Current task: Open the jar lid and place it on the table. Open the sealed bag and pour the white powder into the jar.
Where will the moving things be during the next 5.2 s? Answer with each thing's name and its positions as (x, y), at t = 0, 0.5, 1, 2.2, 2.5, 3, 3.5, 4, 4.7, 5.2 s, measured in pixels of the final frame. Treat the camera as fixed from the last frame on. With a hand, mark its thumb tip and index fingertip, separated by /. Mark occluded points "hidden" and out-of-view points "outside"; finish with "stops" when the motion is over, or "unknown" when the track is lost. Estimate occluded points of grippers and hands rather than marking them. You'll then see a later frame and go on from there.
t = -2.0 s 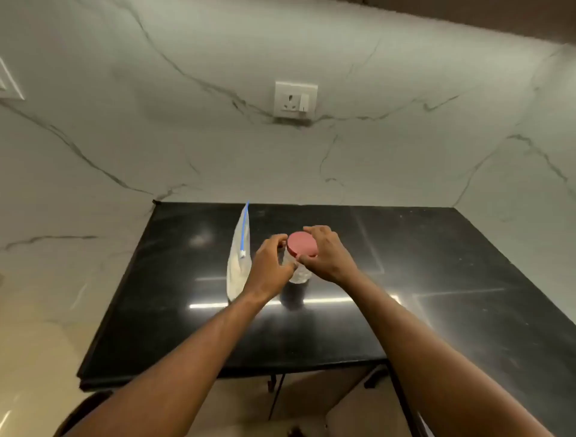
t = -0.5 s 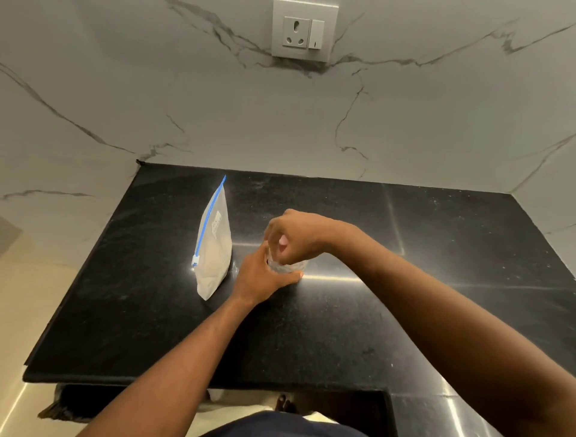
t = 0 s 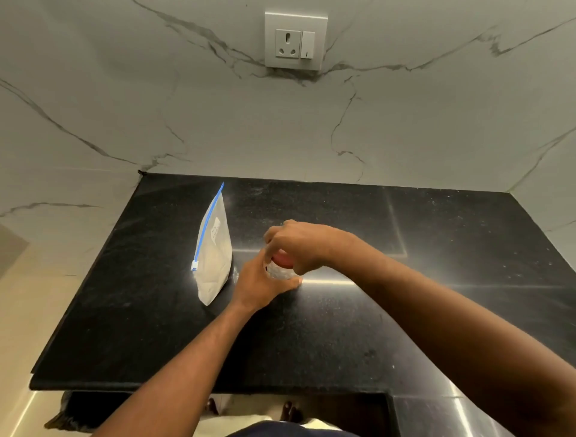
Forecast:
red jar lid: (284, 257) (335, 234) (331, 262) stops
clear plastic bag with blue zipper: (212, 249) (212, 249) (212, 249) (210, 263) (211, 260) (214, 245) (213, 253) (213, 253) (210, 254) (209, 262)
left hand: (304, 279)/(287, 250) (302, 282)/(281, 249) (283, 287)/(261, 258) (178, 264)/(177, 264) (175, 258)/(171, 257) (164, 261)/(167, 263) (194, 220)/(196, 227) (193, 224)/(195, 229) (158, 213)/(158, 214) (234, 206)/(211, 221)
right hand: (293, 264)/(264, 255) (321, 242)/(345, 238) (330, 267)/(337, 264) (181, 252)/(161, 248) (182, 246)/(165, 243) (224, 192)/(215, 187) (201, 216)/(198, 221) (205, 218)/(205, 225) (230, 235)/(224, 243) (209, 230)/(200, 236)

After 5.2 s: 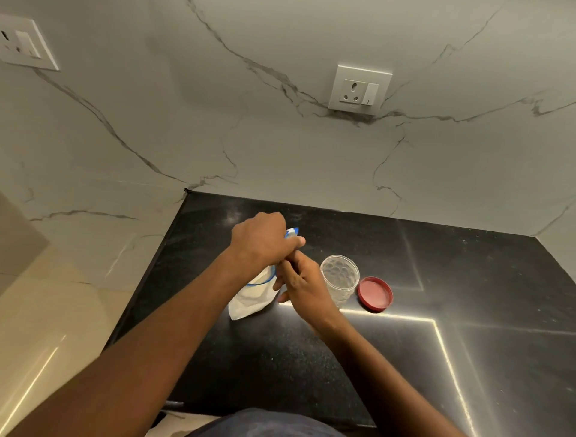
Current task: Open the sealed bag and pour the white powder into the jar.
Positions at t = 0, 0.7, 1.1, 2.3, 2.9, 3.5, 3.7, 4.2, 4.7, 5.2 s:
clear plastic bag with blue zipper: (258, 284) (332, 201) (385, 228) (415, 249) (407, 253) (406, 254) (404, 258) (394, 260) (385, 255) (376, 253)
left hand: (300, 234)/(279, 247) (378, 139)/(362, 157) (426, 170)/(414, 185) (363, 214)/(369, 218) (344, 223)/(349, 228) (393, 240)/(381, 189) (416, 232)/(413, 231) (407, 236)/(413, 233) (341, 234)/(339, 225) (325, 240)/(325, 225)
right hand: (280, 256)/(270, 260) (370, 223)/(359, 232) (433, 253)/(416, 261) (490, 241)/(496, 231) (465, 233)/(482, 221) (450, 233)/(465, 223) (447, 235)/(461, 223) (436, 258)/(434, 252) (428, 248)/(435, 247) (420, 243)/(425, 243)

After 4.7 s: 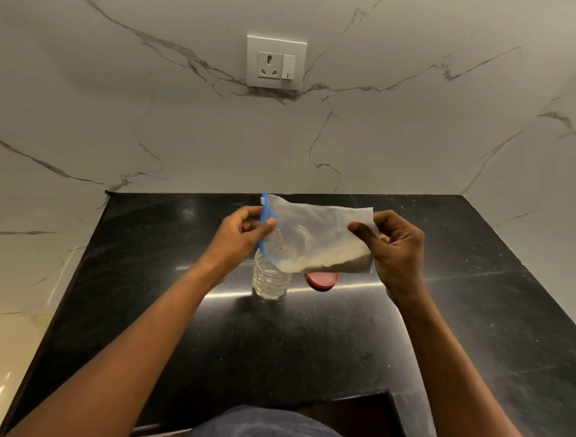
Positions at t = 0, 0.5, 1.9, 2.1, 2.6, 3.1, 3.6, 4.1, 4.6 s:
clear plastic bag with blue zipper: (317, 236) (308, 235) (307, 235) (307, 233) (308, 232) (308, 230) (311, 227) stops
left hand: (273, 221)/(270, 211) (259, 229)/(257, 213) (263, 228)/(264, 213) (264, 227)/(264, 212) (264, 226)/(265, 210) (267, 226)/(266, 209) (267, 223)/(266, 205) stops
right hand: (355, 224)/(360, 222) (344, 220)/(350, 219) (345, 214)/(344, 212) (346, 212)/(344, 211) (348, 211)/(348, 207) (347, 209)/(347, 205) (352, 204)/(354, 200) (352, 201)/(352, 196) (343, 200)/(344, 193)

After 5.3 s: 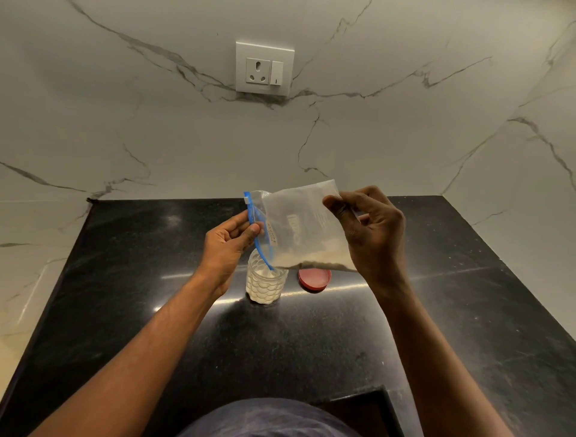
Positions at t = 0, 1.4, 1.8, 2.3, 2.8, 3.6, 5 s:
clear plastic bag with blue zipper: (299, 228) (293, 234) (292, 234) (291, 233) (293, 232) (290, 229) (284, 225)
left hand: (256, 227)/(254, 210) (250, 236)/(249, 220) (249, 235)/(247, 220) (250, 235)/(248, 221) (247, 237)/(246, 226) stops
right hand: (332, 200)/(332, 194) (324, 203)/(326, 200) (325, 204)/(326, 200) (323, 200)/(325, 197) (319, 244)/(330, 227) (339, 238)/(338, 232) (330, 229)/(330, 222)

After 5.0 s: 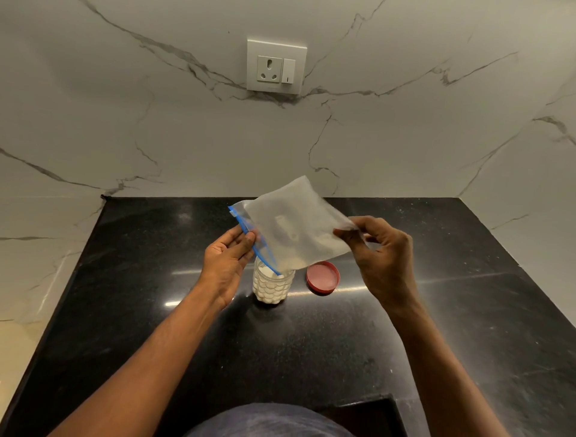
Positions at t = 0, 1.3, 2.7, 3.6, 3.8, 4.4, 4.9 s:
clear plastic bag with blue zipper: (292, 227) (285, 233) (282, 242) (285, 240) (283, 240) (282, 239) (290, 239)
right hand: (339, 233)/(339, 226) (319, 237)/(319, 228) (318, 246)/(324, 243) (325, 243)/(331, 238) (322, 247)/(324, 238) (323, 246)/(323, 241) (345, 241)/(339, 232)

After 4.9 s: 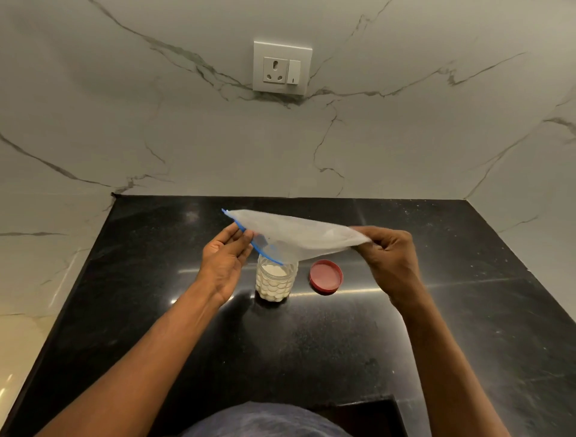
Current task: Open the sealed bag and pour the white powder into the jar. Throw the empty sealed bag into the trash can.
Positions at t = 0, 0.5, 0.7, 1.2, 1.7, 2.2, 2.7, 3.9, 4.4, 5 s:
clear plastic bag with blue zipper: (292, 236) (294, 230) (304, 229) (298, 235) (265, 266) (258, 282) (283, 277) (271, 245) (258, 234) (272, 248)
left hand: (252, 236)/(250, 221) (251, 237)/(250, 223) (256, 230)/(255, 216) (268, 190)/(270, 191) (271, 221)/(275, 218) (284, 229)/(291, 226) (239, 222)/(244, 227) (204, 272)/(230, 238) (229, 237)/(232, 222) (264, 264)/(259, 241)
right hand: (347, 238)/(341, 230) (352, 239)/(347, 235) (363, 234)/(361, 229) (313, 287)/(310, 285) (330, 230)/(332, 213) (299, 228)/(290, 228) (332, 213)/(323, 216) (310, 271)/(292, 257) (313, 250)/(288, 246) (286, 240)/(295, 230)

